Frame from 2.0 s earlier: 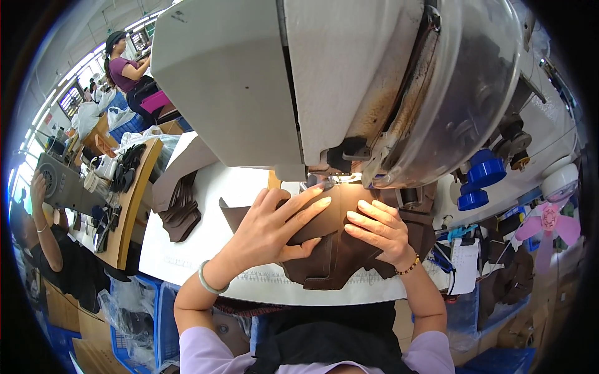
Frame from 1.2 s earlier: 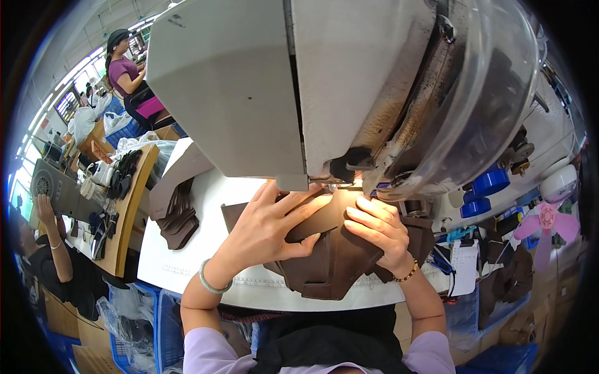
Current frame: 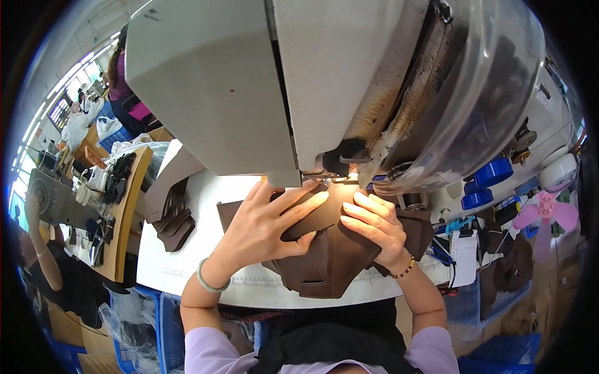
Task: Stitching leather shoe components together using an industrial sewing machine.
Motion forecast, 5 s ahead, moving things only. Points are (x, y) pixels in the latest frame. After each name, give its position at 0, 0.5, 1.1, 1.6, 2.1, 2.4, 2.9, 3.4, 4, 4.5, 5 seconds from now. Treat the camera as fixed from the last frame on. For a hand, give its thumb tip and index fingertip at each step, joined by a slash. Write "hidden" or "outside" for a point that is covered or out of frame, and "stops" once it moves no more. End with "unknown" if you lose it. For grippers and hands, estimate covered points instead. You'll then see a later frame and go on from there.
left hand: (305, 234)/(315, 197) (306, 228)/(316, 195) (301, 230)/(317, 195) (281, 237)/(315, 204) (291, 231)/(321, 212) (293, 230)/(323, 212) (292, 230)/(323, 212) (292, 234)/(319, 213) (288, 226)/(318, 200) (289, 229)/(319, 205) (292, 231)/(319, 205)
right hand: (349, 235)/(344, 217) (347, 232)/(343, 211) (369, 263)/(375, 247) (336, 247)/(336, 231) (335, 247)/(338, 228) (336, 247)/(338, 227) (334, 248)/(334, 231) (332, 249)/(330, 234) (335, 233)/(333, 220) stops

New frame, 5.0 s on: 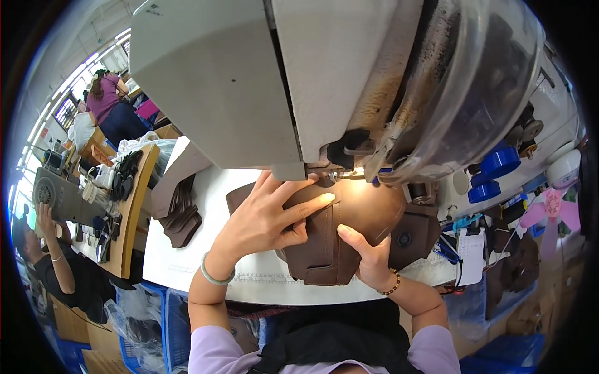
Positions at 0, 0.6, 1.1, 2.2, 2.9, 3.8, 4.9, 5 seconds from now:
brown leather shoe upper with overlay strip: (332, 222) (332, 214) (332, 214) (333, 209) stops
left hand: (298, 226)/(325, 200) (295, 210)/(322, 190) (293, 210)/(322, 192) (296, 201)/(317, 182) (298, 202)/(318, 180) (296, 201)/(316, 181) (298, 197)/(318, 178) (299, 198)/(318, 180)
right hand: (342, 228)/(341, 213) (343, 218)/(339, 203) (343, 218)/(339, 202) (345, 210)/(341, 198) (348, 208)/(341, 196) (350, 208)/(343, 197) (346, 211)/(340, 199) (346, 211)/(340, 200)

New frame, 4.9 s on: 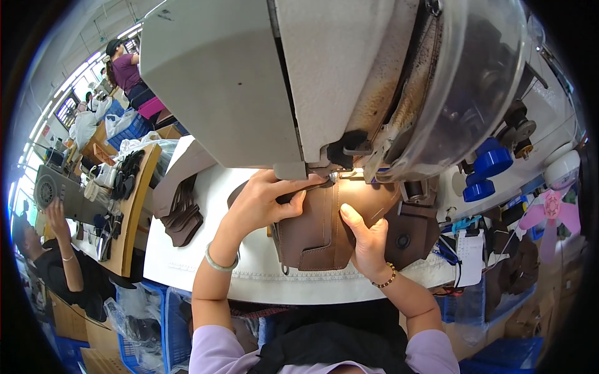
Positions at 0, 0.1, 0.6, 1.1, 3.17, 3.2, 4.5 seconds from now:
brown leather shoe upper with overlay strip: (331, 207) (332, 207) (329, 205) (322, 197) (351, 233) (351, 232) (354, 239)
left hand: (299, 197)/(318, 178) (299, 198)/(319, 180) (290, 184)/(294, 170) (305, 170)/(304, 150) (318, 195)/(325, 201) (318, 195)/(325, 201) (312, 227)/(333, 203)
right hand: (346, 211)/(340, 200) (346, 211)/(340, 200) (409, 193)/(392, 214) (386, 163)/(394, 187) (374, 223)/(370, 203) (374, 222)/(370, 202) (380, 234)/(366, 202)

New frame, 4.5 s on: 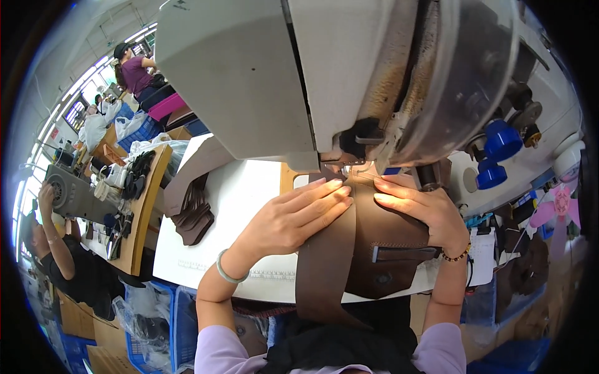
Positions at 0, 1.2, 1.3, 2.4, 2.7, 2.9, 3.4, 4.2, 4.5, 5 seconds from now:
left hand: (324, 223)/(345, 199) (321, 216)/(344, 189) (321, 216)/(344, 189) (327, 225)/(344, 213) (332, 223)/(347, 216) (338, 221)/(347, 219) (338, 223)/(345, 221) (340, 223)/(346, 219) stops
right hand: (393, 231)/(378, 198) (390, 223)/(380, 191) (390, 219)/(382, 188) (390, 230)/(382, 204) (392, 230)/(381, 207) (394, 231)/(381, 206) (393, 226)/(390, 210) (429, 150)/(425, 175) (409, 144)/(409, 177) (401, 179)/(398, 166)

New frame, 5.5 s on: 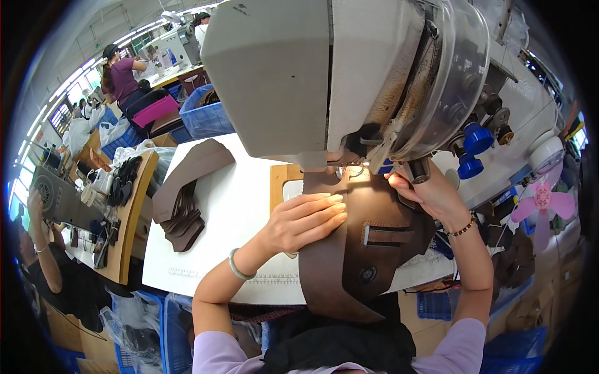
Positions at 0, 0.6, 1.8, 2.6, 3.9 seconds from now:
brown leather shoe upper with overlay strip: (358, 231) (358, 231) (352, 233) (355, 231) (354, 216)
right hand: (388, 169)/(391, 177) (388, 182)/(389, 185) (377, 262)/(364, 238) (378, 261)/(366, 231) (380, 245)/(364, 216)

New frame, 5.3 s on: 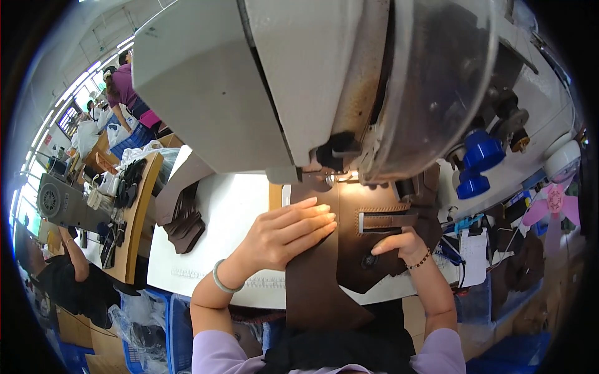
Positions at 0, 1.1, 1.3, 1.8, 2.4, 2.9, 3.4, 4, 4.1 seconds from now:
brown leather shoe upper with overlay strip: (348, 229) (346, 213) (347, 215) (349, 221) (348, 214) (347, 214) (348, 225) (349, 221) (350, 218)
left hand: (315, 240)/(333, 222) (314, 227)/(328, 200) (310, 237)/(332, 210) (311, 236)/(333, 214) (311, 229)/(330, 203) (314, 239)/(332, 221) (321, 230)/(331, 222) (320, 223)/(331, 215) (320, 221)/(332, 212)
right hand: (378, 253)/(360, 222) (377, 228)/(363, 199) (376, 226)/(361, 196) (370, 227)/(364, 198) (377, 222)/(373, 191) (372, 226)/(365, 199) (376, 216)/(368, 199) (382, 198)/(377, 181) (378, 195)/(377, 177)

